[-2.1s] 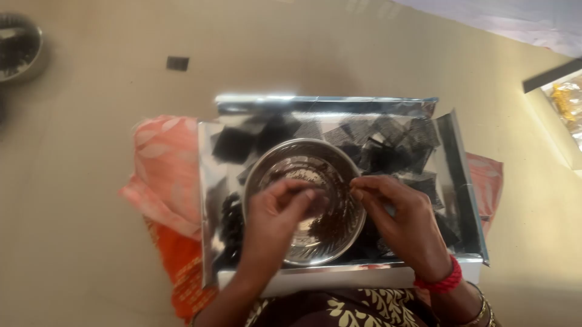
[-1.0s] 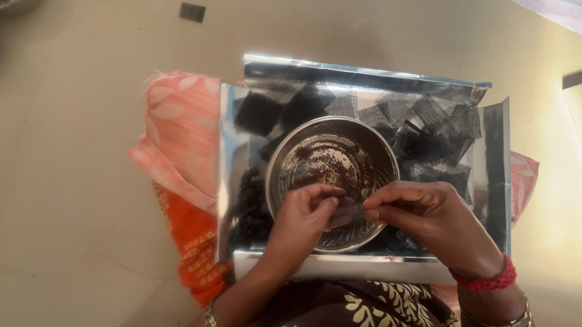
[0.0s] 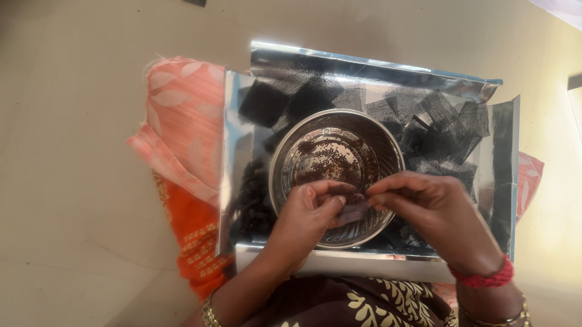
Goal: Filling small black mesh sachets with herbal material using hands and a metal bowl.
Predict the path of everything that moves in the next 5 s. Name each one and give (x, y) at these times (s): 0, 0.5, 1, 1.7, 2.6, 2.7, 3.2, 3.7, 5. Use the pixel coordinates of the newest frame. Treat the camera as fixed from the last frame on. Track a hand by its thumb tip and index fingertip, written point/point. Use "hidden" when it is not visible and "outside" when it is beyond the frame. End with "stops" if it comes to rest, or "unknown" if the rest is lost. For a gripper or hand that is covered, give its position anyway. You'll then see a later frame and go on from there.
black mesh square: (353, 208) (348, 209) (350, 208) (351, 207) (357, 203) (361, 200) (366, 204) (366, 199) (374, 209)
left hand: (343, 197)/(356, 192) (336, 197)/(348, 194) (341, 202)/(351, 198) (350, 217)/(347, 201) (356, 209)/(354, 199) (362, 210)/(357, 195) (358, 206)/(356, 198) (359, 200)/(361, 195) (362, 210)/(363, 203)
right hand: (383, 199)/(371, 191) (369, 227)/(361, 195) (368, 217)/(361, 205) (369, 216)/(364, 206) (366, 213)/(362, 202) (370, 208)/(365, 200) (377, 210)/(371, 200) (375, 205)/(367, 197) (380, 212)/(372, 205)

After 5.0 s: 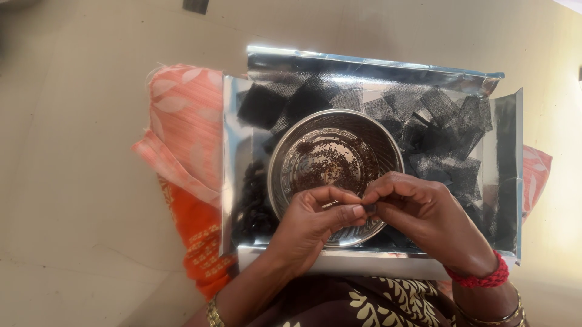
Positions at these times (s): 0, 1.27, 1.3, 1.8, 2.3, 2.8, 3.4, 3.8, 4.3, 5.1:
right hand: (374, 210)/(366, 203) (374, 204)/(366, 199) (374, 204)/(366, 200) (379, 207)/(367, 201) (375, 207)/(362, 197) (374, 212)/(369, 201) (376, 205)/(368, 200) (363, 226)/(352, 199) (374, 217)/(372, 208) (379, 223)/(376, 212)

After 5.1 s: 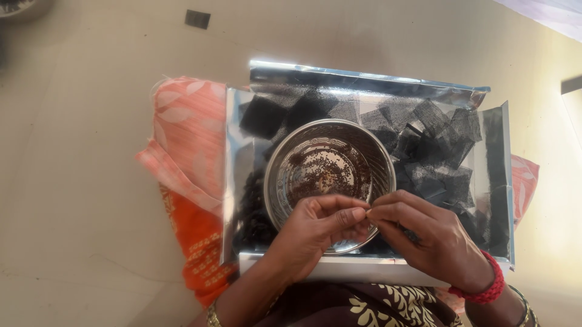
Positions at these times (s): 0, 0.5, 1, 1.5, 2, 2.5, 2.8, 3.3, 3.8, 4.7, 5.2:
black mesh square: (367, 213) (370, 220) (360, 216) (362, 216) (368, 211) (367, 215) (370, 218) (259, 204) (259, 168) hidden hidden
black mesh square: hidden hidden hidden hidden hidden hidden (413, 113) (432, 115) (435, 119) (338, 188) (339, 193)
left hand: (355, 211)/(364, 209) (366, 232)/(368, 222) (349, 213)/(357, 209) (355, 220)/(361, 216) (354, 207)/(360, 201) (358, 217)/(360, 214) (365, 226)/(365, 212) (265, 208)/(258, 192) (257, 208)/(263, 187) (324, 181)/(333, 174) (326, 183)/(336, 177)
right hand: (377, 227)/(374, 216) (379, 223)/(371, 225) (368, 233)/(367, 222) (370, 221)/(369, 215) (379, 221)/(381, 215) (378, 219)/(378, 212) (381, 216)/(375, 217) (423, 116)/(435, 97) (445, 115)/(446, 108) (349, 225)/(341, 209) (364, 221)/(349, 214)

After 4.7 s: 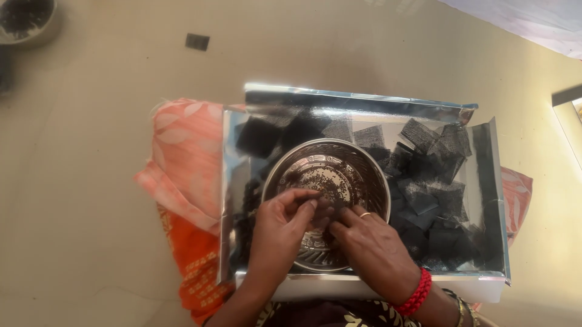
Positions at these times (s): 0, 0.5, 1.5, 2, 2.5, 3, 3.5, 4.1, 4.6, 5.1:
black mesh square: (326, 209) (327, 214) (337, 226) (340, 225) (333, 220) (335, 224) (335, 227) (342, 218) stops
left hand: (312, 202)/(321, 195) (315, 204)/(325, 197) (333, 214)/(343, 210) (333, 214)/(342, 209) (320, 211)/(329, 205) (327, 217)/(337, 212) (327, 222)/(338, 218) (343, 230)/(335, 216) (335, 229)/(337, 219) (340, 225)/(336, 207)
right hand: (339, 244)/(331, 228) (354, 240)/(340, 233) (353, 217)/(347, 211) (360, 219)/(353, 211) (362, 230)/(351, 204) (351, 232)/(343, 216) (348, 234)/(343, 221) (355, 227)/(347, 218) (352, 229)/(347, 209) (352, 228)/(348, 215)

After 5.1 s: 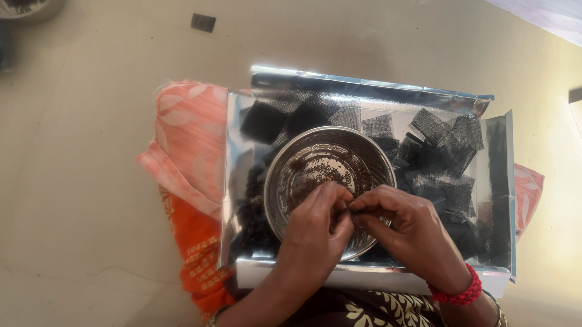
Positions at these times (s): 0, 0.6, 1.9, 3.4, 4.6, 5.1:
black mesh square: (352, 210) (361, 214) (360, 223) (352, 225) (343, 229) (363, 226)
left hand: (349, 217)/(346, 198) (355, 218)/(354, 205) (356, 227)/(354, 218) (348, 232)/(344, 216) (350, 235)/(342, 223) (358, 236)/(357, 228)
right hand: (361, 220)/(357, 207) (369, 218)/(360, 209) (370, 230)/(363, 223) (368, 247)/(354, 225) (374, 248)/(345, 217) (368, 223)/(359, 207)

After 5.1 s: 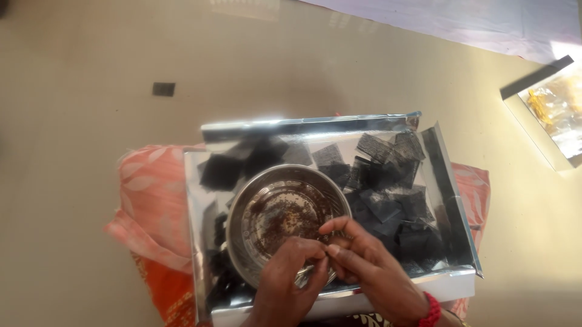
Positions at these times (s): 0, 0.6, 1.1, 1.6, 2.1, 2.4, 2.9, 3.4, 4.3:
steel bowl: (289, 231) (289, 231) (289, 231) (289, 231) (289, 231) (289, 231) (289, 231) (295, 225) (311, 228)
black mesh square: (327, 252) (255, 222) (216, 222) hidden hidden hidden hidden hidden hidden
black mesh square: hidden hidden (408, 197) (427, 192) (373, 216) (312, 233) (283, 228) (235, 226) (246, 221)
left hand: (324, 263)/(320, 256) (257, 229)/(249, 218) (218, 227)/(215, 222) (229, 216)/(225, 205) (353, 226)/(338, 197) (309, 226)/(314, 224) (272, 221)/(281, 214) (226, 222)/(236, 213) (241, 216)/(252, 209)
right hand: (332, 248)/(323, 233) (399, 200)/(399, 184) (402, 207)/(414, 185) (436, 195)/(432, 180) (384, 227)/(380, 214) (388, 210)/(384, 198) (322, 276)/(304, 269) (338, 191)/(334, 180) (359, 200)/(358, 184)

